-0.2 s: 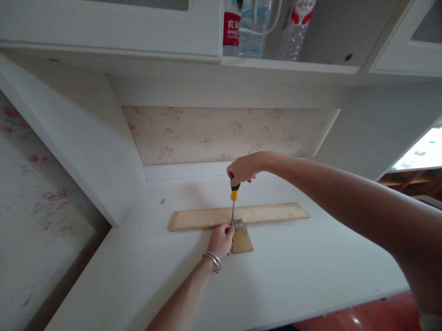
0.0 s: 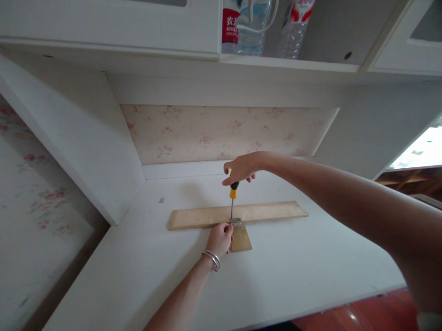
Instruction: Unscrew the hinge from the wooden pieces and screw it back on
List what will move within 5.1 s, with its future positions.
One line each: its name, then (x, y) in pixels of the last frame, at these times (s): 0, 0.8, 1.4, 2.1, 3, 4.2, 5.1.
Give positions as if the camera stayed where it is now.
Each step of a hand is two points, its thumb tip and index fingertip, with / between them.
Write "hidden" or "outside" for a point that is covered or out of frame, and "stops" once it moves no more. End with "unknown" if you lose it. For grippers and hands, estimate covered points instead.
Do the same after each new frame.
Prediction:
yellow and black screwdriver: (233, 193) (233, 193) (234, 193) (234, 193) (253, 182) (290, 216) (290, 216)
left hand: (233, 226)/(235, 234) (232, 227)/(234, 234) (233, 227)/(234, 235) (233, 226)/(234, 234) (234, 225)/(234, 229) (238, 219)/(231, 222) (175, 188)/(169, 193)
right hand: (226, 186)/(232, 180) (225, 181)/(235, 177) (243, 181)/(231, 179) (237, 187)/(233, 181) (264, 176)/(260, 169) (311, 217)/(311, 214) (311, 218)/(307, 217)

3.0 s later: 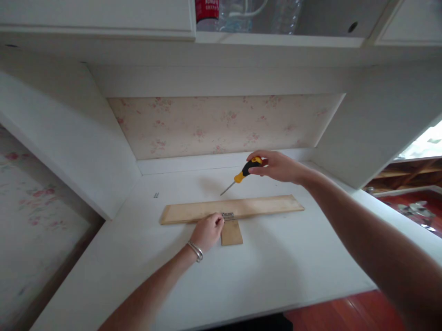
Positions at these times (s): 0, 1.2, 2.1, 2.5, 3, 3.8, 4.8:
yellow and black screwdriver: (240, 177) (282, 210) (281, 210) (278, 211) (282, 206) (240, 191) (231, 188)
left hand: (223, 219)/(224, 223) (229, 213)/(222, 217) (165, 183)/(161, 188) (151, 196)/(148, 200) unknown
right hand: (250, 170)/(247, 162) (303, 212)/(303, 208) (302, 212)/(299, 211) (298, 212)/(296, 211) (307, 198)/(303, 198) (253, 165)/(249, 173) (227, 172)/(239, 174)

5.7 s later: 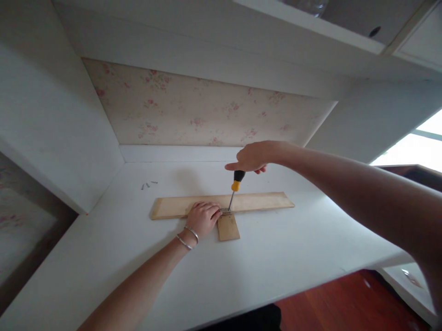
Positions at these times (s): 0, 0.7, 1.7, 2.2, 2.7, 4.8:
right hand: (231, 175)/(246, 174) (240, 181)/(238, 171) (238, 177)/(245, 174) (242, 186)/(233, 170) (236, 179)/(243, 173) (238, 181)/(238, 175)

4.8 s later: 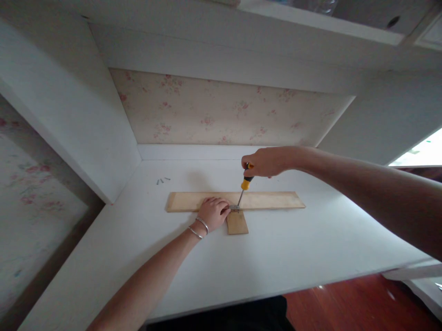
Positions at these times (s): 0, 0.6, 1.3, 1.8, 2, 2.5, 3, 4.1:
right hand: (247, 175)/(246, 171) (248, 183)/(236, 164) (243, 175)/(254, 173) (245, 181)/(239, 168) (240, 172)/(252, 167) (243, 173)/(246, 166) (246, 178)/(239, 164) (240, 179)/(236, 158)

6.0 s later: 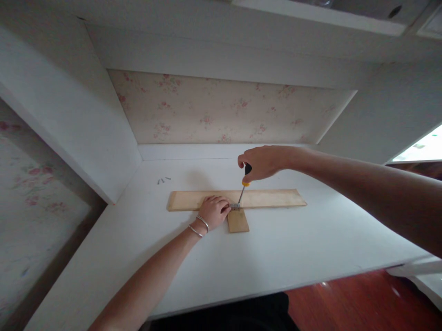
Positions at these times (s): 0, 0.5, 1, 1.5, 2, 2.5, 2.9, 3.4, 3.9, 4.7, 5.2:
yellow and black screwdriver: (245, 182) (246, 182) (246, 184) (250, 180) (287, 190) (301, 223) (299, 222) (295, 220) stops
small metal screw: (238, 204) (239, 205) (239, 204) (240, 206) (240, 206) (207, 198) (182, 192) (153, 185) (160, 183) hidden hidden
left hand: (230, 209)/(230, 208) (230, 208)/(231, 208) (230, 209)/(231, 208) (230, 209)/(230, 208) (238, 206)/(242, 205) (243, 202)/(240, 205) (240, 190)/(234, 192) (154, 184)/(150, 188) (161, 183)/(158, 186) (172, 180)/(172, 180) (166, 181)/(167, 182)
right hand: (246, 179)/(243, 169) (244, 172)/(245, 170) (248, 185)/(238, 169) (258, 173)/(252, 175) (298, 189)/(298, 190) (315, 227)/(310, 227) (313, 228)/(309, 227) (307, 226)/(304, 224) stops

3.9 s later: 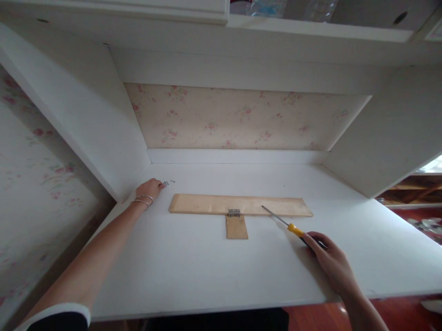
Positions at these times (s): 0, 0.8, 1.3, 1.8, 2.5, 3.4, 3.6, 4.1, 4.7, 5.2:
long wooden plank: (240, 205) (240, 205) (240, 205) (240, 205) (240, 205) (240, 205) (240, 205) (240, 205) (242, 205) (210, 172)
small metal hinge: (234, 212) (234, 212) (234, 212) (234, 212) (235, 212) (184, 181) (178, 181) stops
left hand: (165, 185)/(162, 188) (175, 183)/(176, 183) (169, 183)/(171, 184) (224, 207)/(223, 206) (235, 217)/(235, 212) (184, 180)/(182, 181) (179, 180)/(176, 182) (203, 193)/(203, 184) (220, 213)/(230, 199) (195, 178)/(205, 168)
right hand: (304, 236)/(304, 236) (305, 236)/(304, 236) (306, 236)/(305, 235) (306, 237)/(304, 236) (306, 239)/(307, 237) (306, 239)/(306, 236) (306, 239)/(306, 236) (298, 243)/(297, 235) (298, 239)/(300, 234) (300, 239)/(300, 234)

